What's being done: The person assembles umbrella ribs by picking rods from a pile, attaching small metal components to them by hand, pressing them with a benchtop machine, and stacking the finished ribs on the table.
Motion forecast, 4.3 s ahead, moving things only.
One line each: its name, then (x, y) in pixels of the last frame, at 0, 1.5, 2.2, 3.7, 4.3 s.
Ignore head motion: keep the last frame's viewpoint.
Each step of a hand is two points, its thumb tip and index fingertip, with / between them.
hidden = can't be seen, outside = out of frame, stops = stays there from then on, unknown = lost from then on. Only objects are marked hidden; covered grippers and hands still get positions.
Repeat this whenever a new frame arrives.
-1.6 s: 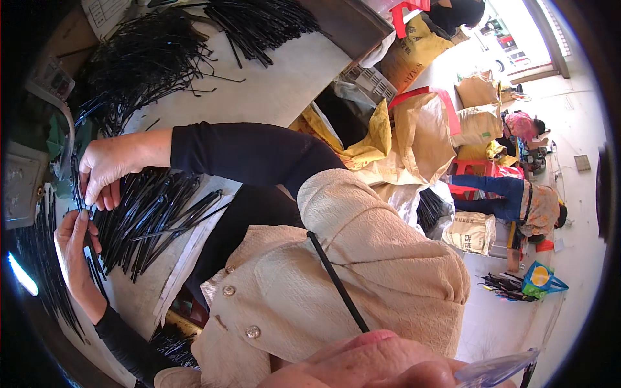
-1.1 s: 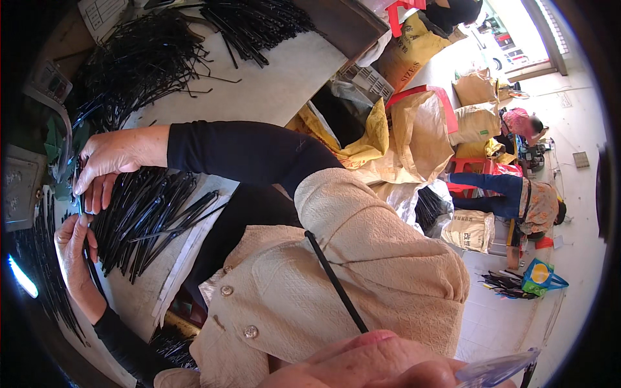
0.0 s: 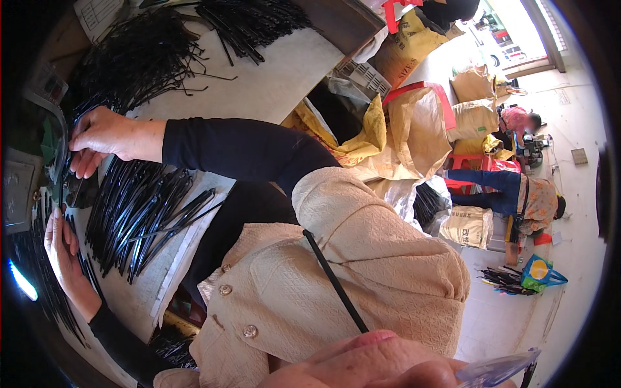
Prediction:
left hand: (56, 214)/(62, 208) (56, 214)/(64, 215) (58, 214)/(63, 223) (90, 224)/(91, 222) (85, 219)/(87, 217)
right hand: (74, 145)/(75, 151) (72, 151)/(73, 155) (71, 153)/(73, 157) (111, 119)/(114, 116) (87, 156)/(92, 144)

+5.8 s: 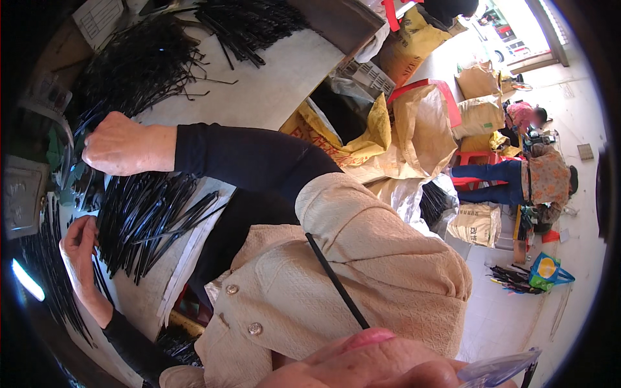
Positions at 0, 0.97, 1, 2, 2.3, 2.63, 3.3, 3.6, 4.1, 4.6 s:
short black rib strut: hidden (99, 271) (98, 269) (86, 213) (86, 209) (85, 206) (83, 212) (82, 210) (102, 198) (100, 183)
thin hooked wire: hidden (103, 158) (105, 158) (90, 193) (91, 191) (92, 187) (92, 188) (92, 188) (109, 173) hidden
left hand: (90, 220)/(92, 216) (98, 271)/(96, 272) (96, 268)/(94, 269) (87, 216)/(86, 209) (87, 211)/(85, 203) (85, 205)/(85, 197) (78, 204)/(88, 200) (78, 206)/(87, 202) (92, 204)/(102, 200) (60, 224)/(57, 222)
right hand: (101, 162)/(106, 155) (112, 160)/(110, 157) (112, 161)/(110, 158) (104, 190)/(102, 188) (102, 187)/(101, 185) (99, 180)/(97, 180) (95, 177)/(95, 179) (94, 176)/(95, 178) (101, 120)/(96, 124) (90, 138)/(86, 145)

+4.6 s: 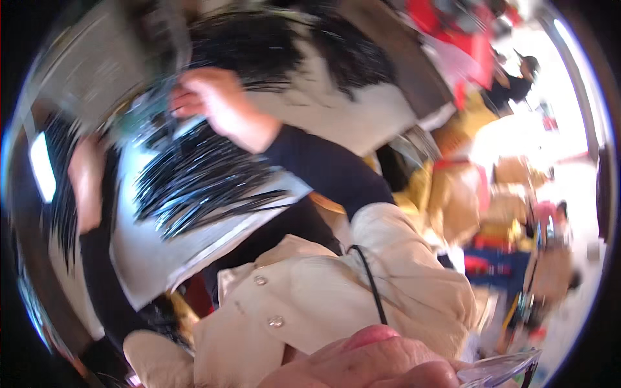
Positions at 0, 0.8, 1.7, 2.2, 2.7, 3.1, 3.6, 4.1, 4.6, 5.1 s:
short black rib strut: (175, 124) (196, 114) (199, 142) (200, 144) (212, 152) (210, 151) (209, 144) (212, 143) (195, 149) (168, 129)
long black umbrella rib: hidden hidden (128, 178) (128, 180) (150, 183) (149, 183) (148, 174) (149, 171) (150, 173) (163, 142)
left hand: (99, 139)/(96, 137) (93, 128)/(92, 118) (134, 138)/(137, 125) (132, 132)/(134, 119) (153, 134)/(160, 120) (148, 130)/(156, 116) (150, 119)/(156, 105) (150, 117)/(156, 116) (152, 118)/(159, 132) (161, 138)/(165, 148)
right hand: (188, 79)/(179, 83) (184, 76)/(176, 84) (164, 119)/(162, 130) (165, 123)/(163, 133) (173, 131)/(172, 140) (169, 131)/(170, 140) (168, 121)/(169, 131) (169, 122)/(170, 130) (170, 157)/(168, 157) (179, 112)/(175, 113)

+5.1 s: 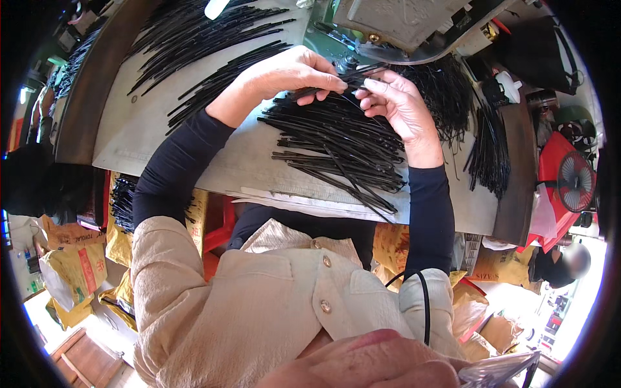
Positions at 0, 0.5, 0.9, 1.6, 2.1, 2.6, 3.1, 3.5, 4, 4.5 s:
short black rib strut: (349, 82) (354, 60) (357, 58) (365, 68) hidden hidden hidden hidden hidden hidden
long black umbrella rib: (325, 85) (331, 58) (336, 56) (340, 62) (342, 93) (341, 92) (341, 92) (341, 92) (341, 92) hidden
short black rib strut: hidden hidden hidden hidden hidden hidden hidden hidden (278, 62) (314, 67)
left hand: (343, 84)/(332, 93) (335, 56)/(327, 69) (338, 52)/(331, 64) (341, 62)/(331, 71) (284, 73)/(280, 69) (273, 78)/(268, 71) (260, 70)/(257, 67) (264, 65)/(264, 60) (305, 61)/(304, 53) (335, 65)/(334, 65)
right hand: (371, 81)/(360, 76) (394, 68)/(382, 66) (396, 66)/(386, 64) (425, 65)/(410, 57) (423, 101)/(423, 91) (426, 101)/(425, 95) (411, 99)/(411, 96) (403, 96)/(404, 94) (409, 101)/(410, 97) (410, 98)/(408, 89)

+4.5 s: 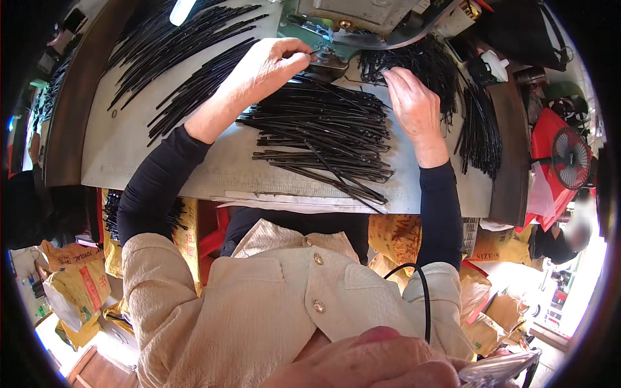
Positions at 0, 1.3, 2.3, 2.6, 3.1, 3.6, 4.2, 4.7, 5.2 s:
short black rib strut: (289, 61) (297, 74) (297, 66) (296, 65) (298, 62) (326, 82) (384, 97) (360, 118) (359, 117)
thin hooked wire: (367, 81) (355, 82) (339, 67) (337, 66) (341, 66) (360, 70) (348, 67) (337, 64) (336, 61)
long black umbrella rib: hidden hidden hidden hidden hidden hidden (216, 41) (259, 64) (270, 70)
left hand: (310, 57)/(310, 56) (315, 61)/(325, 65) (321, 51)/(326, 60) (320, 53)/(322, 61) (318, 53)/(320, 61) (337, 68)/(335, 82) (237, 36)/(232, 33) (293, 54)/(293, 45) (307, 59)/(307, 50)
right hand: (392, 84)/(389, 75) (377, 95)/(367, 91) (355, 74)/(344, 72) (352, 73)/(342, 70) (353, 73)/(343, 71) (381, 58)/(369, 55) (392, 55)/(376, 52) (339, 72)/(327, 74) (336, 71)/(325, 72)

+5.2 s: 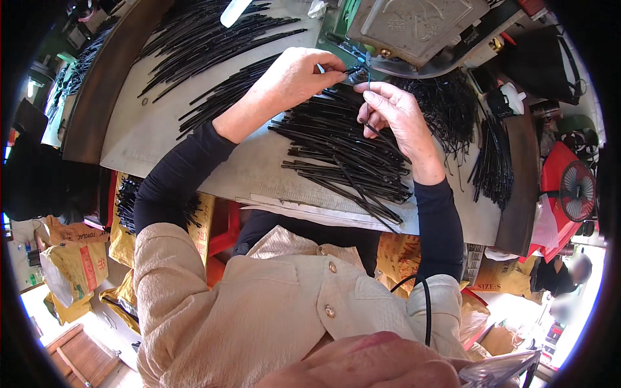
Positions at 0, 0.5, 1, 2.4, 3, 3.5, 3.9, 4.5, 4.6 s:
short black rib strut: (384, 139) (384, 137) (382, 135) (339, 109) (359, 95) (370, 71) stops
long black umbrella rib: (306, 83) (308, 85) (307, 89) (325, 118) (327, 101) (343, 70) stops
left hand: (342, 78)/(342, 69) (343, 80)/(344, 68) (342, 80)/(344, 67) (353, 100)/(348, 104) (354, 99)/(340, 110) (351, 65)/(342, 78) (353, 64)/(345, 75) stops
right hand: (368, 93)/(357, 92) (369, 92)/(358, 90) (368, 93)/(358, 89) (357, 110)/(353, 111) (386, 89)/(374, 85) (404, 80)/(396, 74) stops

